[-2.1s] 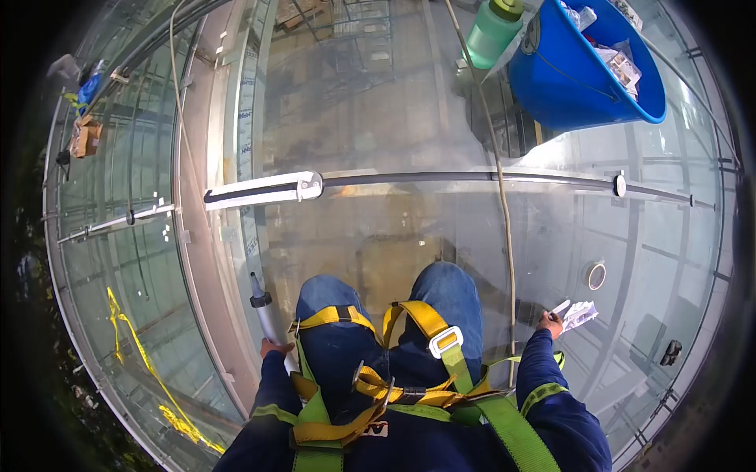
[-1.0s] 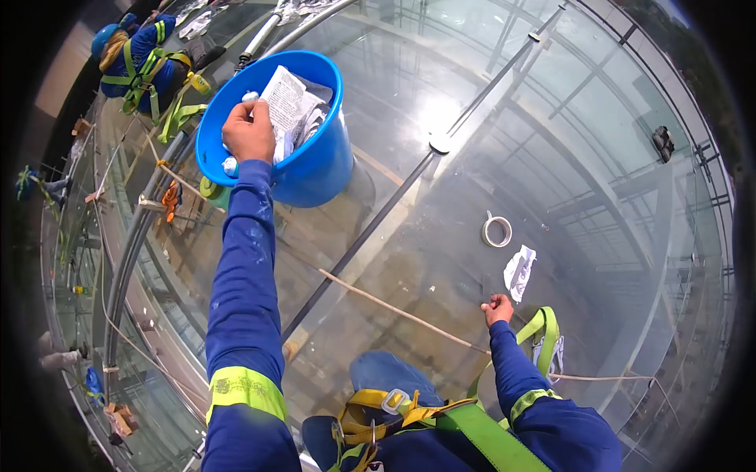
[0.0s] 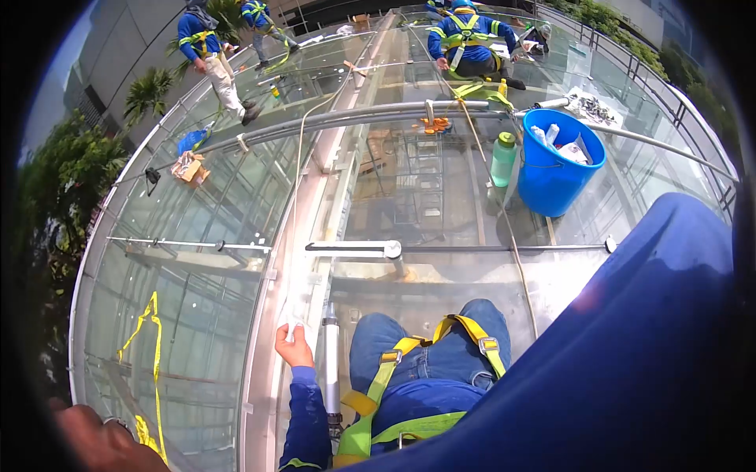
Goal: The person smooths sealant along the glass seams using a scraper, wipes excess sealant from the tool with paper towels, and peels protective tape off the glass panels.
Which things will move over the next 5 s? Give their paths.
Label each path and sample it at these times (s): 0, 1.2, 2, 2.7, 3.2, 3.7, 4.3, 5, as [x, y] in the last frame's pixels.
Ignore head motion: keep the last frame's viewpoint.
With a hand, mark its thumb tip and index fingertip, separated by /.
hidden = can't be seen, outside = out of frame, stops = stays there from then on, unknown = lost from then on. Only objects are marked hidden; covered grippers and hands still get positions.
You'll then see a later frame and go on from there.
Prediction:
flat metal scraper: hidden [307, 217] [282, 221] [304, 242] [305, 246] [308, 247] [327, 246] [360, 246]
left hand: [297, 326]/[291, 325] [297, 311]/[288, 306] stops
right hand: outside/[149, 470] [313, 215]/[310, 211] [286, 222]/[285, 224] [308, 234]/[303, 240] [306, 237]/[304, 244] [313, 236]/[308, 244] [334, 235]/[327, 244] [367, 237]/[360, 243]

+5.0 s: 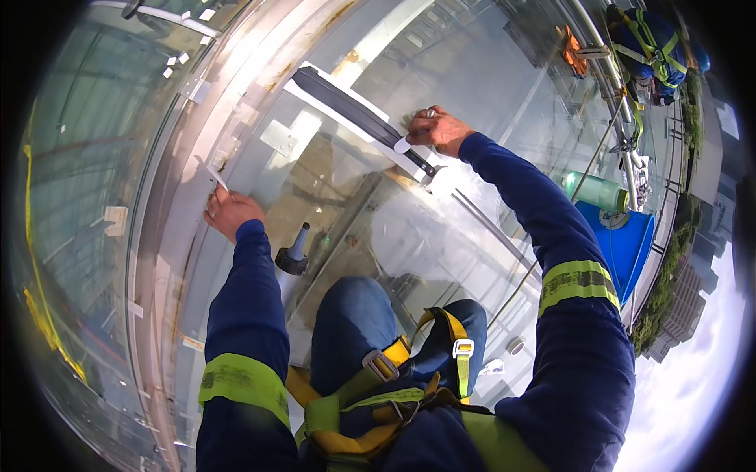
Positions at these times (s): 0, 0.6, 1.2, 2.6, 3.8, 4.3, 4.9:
flat metal scraper: [405, 144] [434, 167] [436, 168] [342, 84] [374, 126] [438, 161] [434, 165]
right hand: [428, 141]/[410, 141] [455, 160]/[436, 162] [448, 153]/[442, 157] [356, 84]/[346, 76] [382, 118]/[374, 119] [451, 158]/[447, 157] [445, 160]/[440, 155]

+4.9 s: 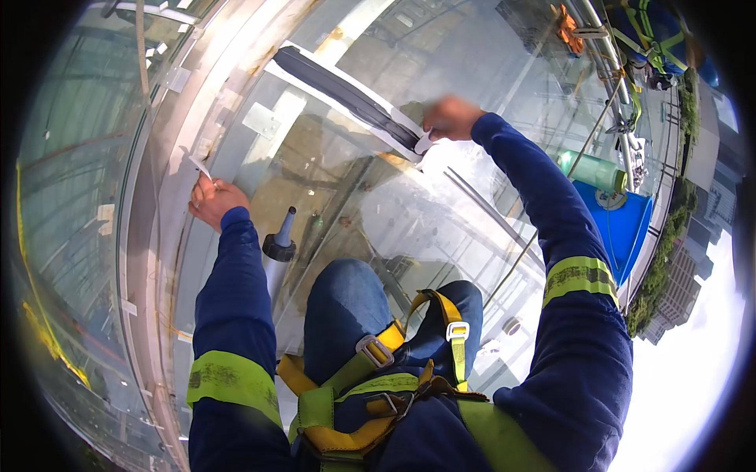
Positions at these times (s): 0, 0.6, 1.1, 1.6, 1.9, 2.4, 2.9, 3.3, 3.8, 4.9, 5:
flat metal scraper: [424, 143] [414, 138] [380, 112] [342, 88] [312, 70] [279, 55] [271, 49] [274, 46] [272, 51] [280, 53] [282, 54]
right hand: [435, 138]/[430, 132] [417, 131]/[420, 126] [385, 104]/[385, 100] [349, 81]/[350, 75] [320, 62]/[319, 56] [286, 47]/[286, 39] [279, 43]/[277, 34] [290, 39]/[276, 37] [280, 35]/[276, 37] [304, 42]/[286, 45] [304, 41]/[287, 45]

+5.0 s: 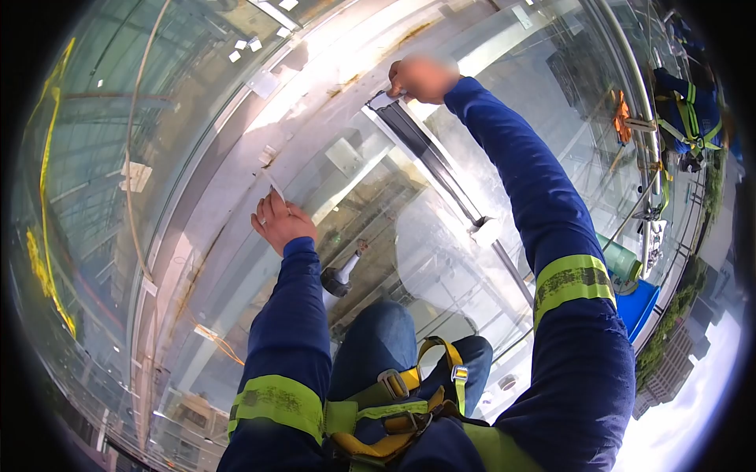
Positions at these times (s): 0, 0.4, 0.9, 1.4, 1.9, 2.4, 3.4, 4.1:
flat metal scraper: [383, 100] [384, 101] [391, 108] [403, 122] [419, 139] [439, 161] [472, 203] [482, 220]
right hand: [407, 95]/[390, 94] [409, 97]/[393, 98] [414, 101]/[399, 104] [428, 115]/[412, 117] [441, 133]/[429, 136] [460, 154]/[447, 157] [490, 197]/[482, 199] [496, 214]/[490, 216]

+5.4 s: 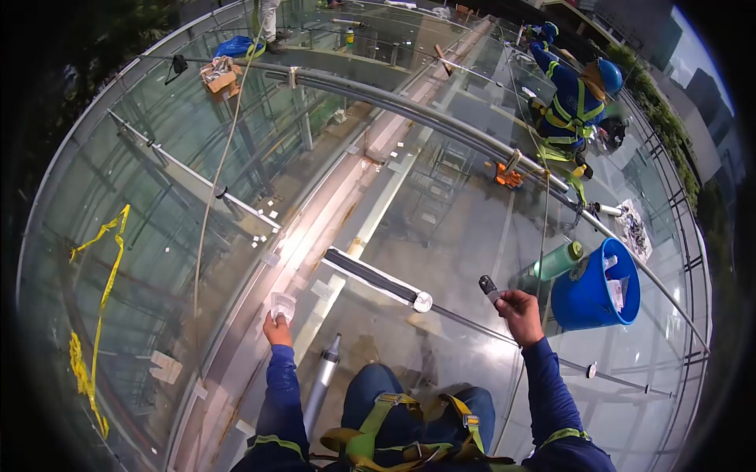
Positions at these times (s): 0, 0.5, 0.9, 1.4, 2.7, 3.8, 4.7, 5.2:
flat metal scraper: [490, 290] [495, 434] [504, 458] [519, 447] [523, 470] [517, 422] [499, 443] [489, 433]
small piece of printed paper: [282, 307] [447, 424] [481, 451] [502, 454] [530, 460] [455, 384] [491, 435] [474, 399]
left hand: [281, 315]/[280, 307] [425, 434]/[436, 417] [465, 461]/[478, 443] [474, 462]/[490, 441] outside/[528, 444] [452, 391]/[448, 387] [503, 446]/[506, 438] [488, 403]/[486, 406]
right hand: [498, 303]/[497, 300] [497, 445]/[495, 440] [503, 469]/[498, 464] [520, 459]/[517, 450] outside [522, 433]/[523, 433] [499, 449]/[504, 449] [494, 441]/[501, 437]

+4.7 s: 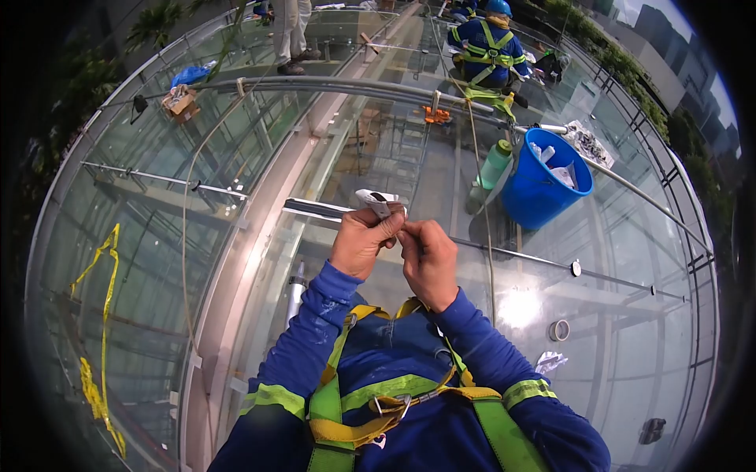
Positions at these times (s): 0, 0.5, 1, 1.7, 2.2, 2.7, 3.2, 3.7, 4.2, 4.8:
flat metal scraper: [398, 221] [394, 226] [407, 211] [391, 209] [447, 266] [464, 282] [485, 272] [545, 273] [548, 281] [579, 259]
small piece of printed paper: [378, 203] [367, 195] [369, 200] [390, 197] [377, 164] [635, 66] hidden hidden hidden hidden
larger sheet of printed paper: [563, 176] [563, 176] [563, 176] [563, 176] [563, 176] [563, 176] [563, 176] [563, 176] [572, 178] [582, 162]
left hand: [400, 219]/[403, 215] [381, 196]/[387, 208] [373, 201]/[374, 211] [381, 205]/[384, 211] [375, 174]/[371, 176] [628, 74]/[623, 66] [547, 143]/[544, 141] [557, 148]/[556, 142] [570, 170]/[572, 167] [581, 151]/[579, 145]
right hand: [405, 233]/[408, 229] [407, 239]/[411, 233] [427, 230]/[430, 227] [404, 225]/[407, 225] [454, 279]/[455, 281] [471, 291]/[471, 293] [489, 280]/[487, 283] [540, 272]/[542, 275] [543, 281]/[546, 284] [576, 261]/[574, 262]

